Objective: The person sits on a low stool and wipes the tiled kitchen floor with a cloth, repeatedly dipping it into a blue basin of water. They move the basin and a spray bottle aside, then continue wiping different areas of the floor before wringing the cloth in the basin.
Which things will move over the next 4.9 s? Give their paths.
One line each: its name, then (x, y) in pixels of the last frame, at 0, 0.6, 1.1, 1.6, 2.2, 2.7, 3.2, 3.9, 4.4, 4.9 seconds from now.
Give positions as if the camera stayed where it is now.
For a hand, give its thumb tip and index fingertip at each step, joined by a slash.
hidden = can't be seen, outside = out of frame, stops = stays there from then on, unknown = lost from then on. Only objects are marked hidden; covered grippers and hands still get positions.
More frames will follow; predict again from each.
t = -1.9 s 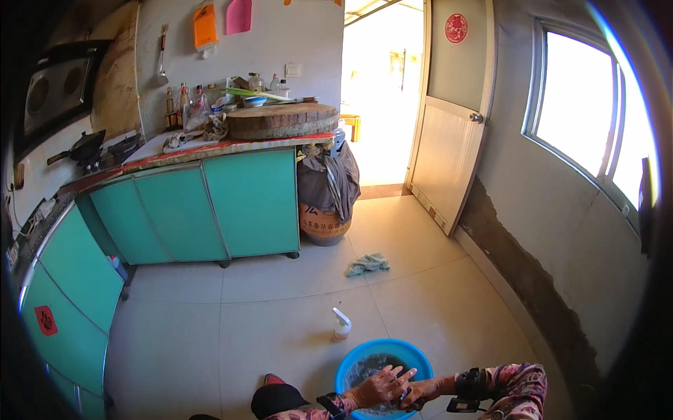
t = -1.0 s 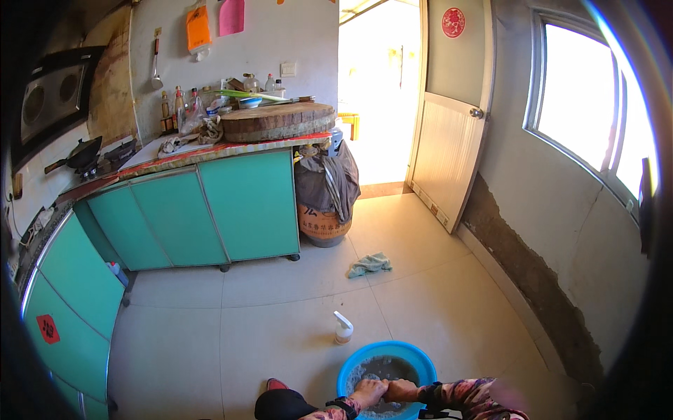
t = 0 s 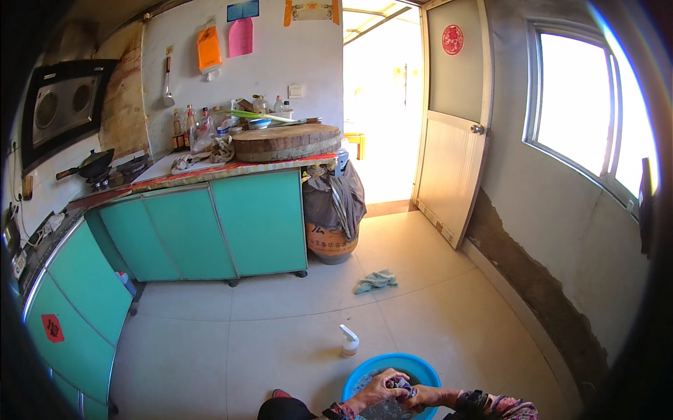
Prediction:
dark red striped cloth: (401, 387) (389, 395) (391, 391) (388, 389) (377, 375) hidden hidden (366, 383) (289, 401) hidden
left hand: (406, 393)/(408, 377) (397, 372)/(405, 373) (392, 373)/(396, 376) (386, 375)/(389, 379) (387, 375)/(385, 380) (379, 380)/(378, 385) (383, 378)/(380, 380) (355, 382)/(355, 363) outside/(251, 410) unknown
right hand: (404, 406)/(404, 403) (377, 408)/(383, 406) (371, 405)/(379, 407) (377, 405)/(383, 406) (373, 403)/(379, 402) (367, 408)/(373, 406) (369, 406)/(375, 403) (382, 380)/(372, 380) (318, 364)/(289, 358) unknown

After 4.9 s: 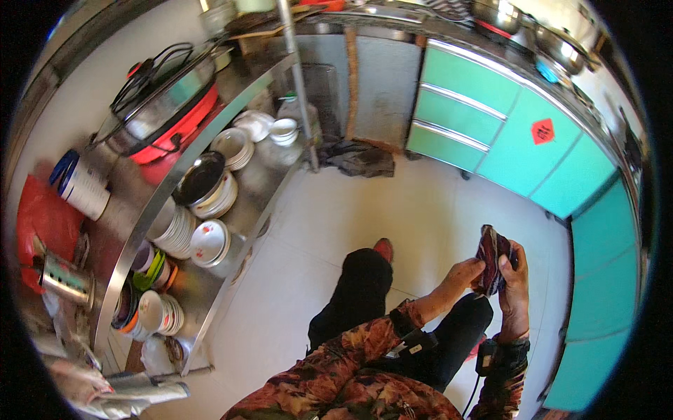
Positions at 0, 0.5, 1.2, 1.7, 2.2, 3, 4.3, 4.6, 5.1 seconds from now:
dark red striped cloth: (492, 260) (446, 199) (348, 189) (302, 218) (294, 260) (287, 241) (253, 316) (278, 282) (348, 197)
left hand: (480, 264)/(489, 266) (412, 199)/(425, 197) (353, 215)/(343, 200) (302, 250)/(288, 238) (308, 278)/(296, 261) (297, 244)/(283, 238) (263, 315)/(250, 315) (290, 283)/(276, 278) (366, 201)/(355, 191)
right hand: (505, 254)/(507, 239) (493, 188)/(487, 180) (360, 174)/(358, 171) (324, 192)/(323, 188) (385, 216)/(386, 219) (398, 199)/(393, 199) (397, 224)/(393, 222) (395, 216)/(392, 215) (402, 204)/(398, 201)

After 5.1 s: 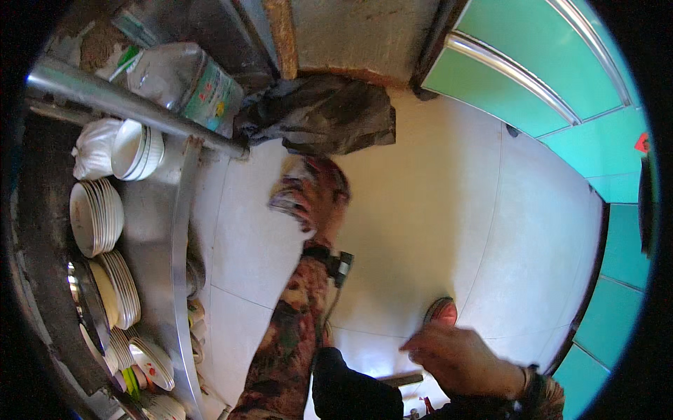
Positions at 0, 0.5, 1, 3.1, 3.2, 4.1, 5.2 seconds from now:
dark red striped cloth: (310, 191) (338, 195) (467, 149) (302, 311) (316, 300) (241, 326) (267, 377)
left hand: (342, 195)/(321, 176) (246, 273)/(239, 261) (287, 247)/(282, 233) (225, 349)/(228, 340) (228, 350)/(231, 341) (264, 336)/(248, 325) (291, 379)/(275, 372)
right hand: (419, 363)/(410, 353) (319, 233)/(323, 201) (465, 159)/(468, 146) (319, 320)/(309, 310) (331, 313)/(323, 301) (317, 335)/(301, 326) (378, 372)/(378, 355)

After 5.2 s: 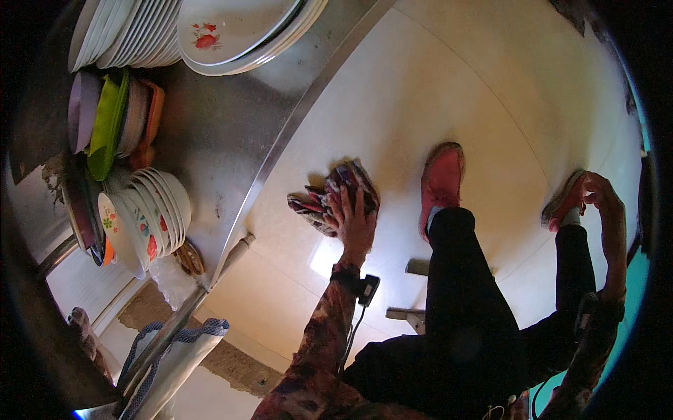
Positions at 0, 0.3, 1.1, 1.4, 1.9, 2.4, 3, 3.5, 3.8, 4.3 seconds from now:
dark red striped cloth: (334, 197) (309, 285) (485, 85) (447, 77) (319, 251) (468, 101) (536, 145) (571, 224) (573, 219) (587, 178)
left hand: (368, 212)/(352, 192) (303, 270)/(291, 273) (499, 122)/(504, 100) (462, 117)/(467, 86) (326, 233)/(308, 227) (500, 133)/(493, 110) (329, 134)/(322, 123) unknown
right hand: (600, 193)/(592, 178) (614, 197)/(607, 183) (605, 290)/(611, 269) (606, 283)/(611, 264) (603, 279)/(605, 264) (597, 282)/(602, 264) (518, 170)/(532, 147) (562, 239)/(570, 232) (560, 225)/(566, 221) (581, 194)/(584, 187)

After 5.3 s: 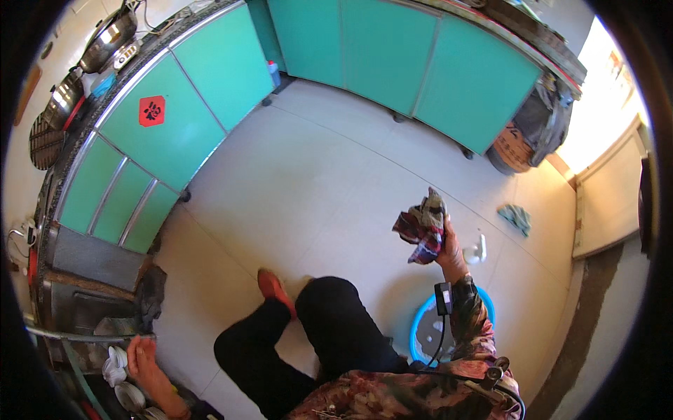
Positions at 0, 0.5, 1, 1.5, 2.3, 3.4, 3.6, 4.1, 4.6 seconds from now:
dark red striped cloth: (423, 226) (403, 177) (310, 181) (334, 162) (251, 258) (253, 250) (279, 186) (372, 135) (266, 175)
left hand: (138, 347)/(137, 336) (270, 249)/(275, 237) (287, 184)/(292, 179) (207, 168)/(207, 162) (190, 200)/(177, 197) (233, 176)/(232, 173) (245, 183)/(243, 180) (289, 214)/(270, 205) (268, 213)/(255, 206)
right hand: (450, 214)/(427, 209) (443, 164)/(408, 153) (327, 162)/(311, 166) (340, 146)/(332, 149) (253, 275)/(242, 263) (259, 257)/(250, 251) (286, 197)/(283, 190) (362, 146)/(366, 145) (277, 179)/(275, 175)

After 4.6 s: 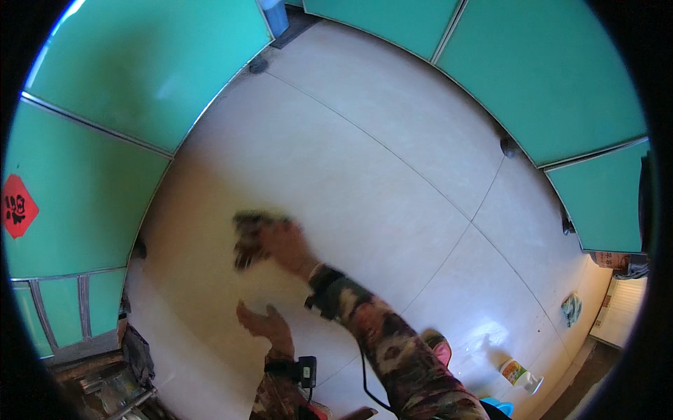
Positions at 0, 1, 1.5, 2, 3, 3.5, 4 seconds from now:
dark red striped cloth: (256, 237) (225, 192) (466, 140) (191, 283) (426, 98) (527, 186) (332, 156)
left hand: (266, 308)/(242, 304) (314, 240)/(283, 229) (322, 237)/(293, 226) (330, 247)/(300, 235) (308, 240)/(281, 228) (308, 234)/(280, 223) (230, 266)/(217, 256)
right hand: (277, 244)/(273, 235) (241, 195)/(240, 191) (452, 137)/(456, 127) (198, 278)/(192, 277) (436, 120)/(443, 105) (517, 198)/(526, 191) (349, 179)/(342, 159)

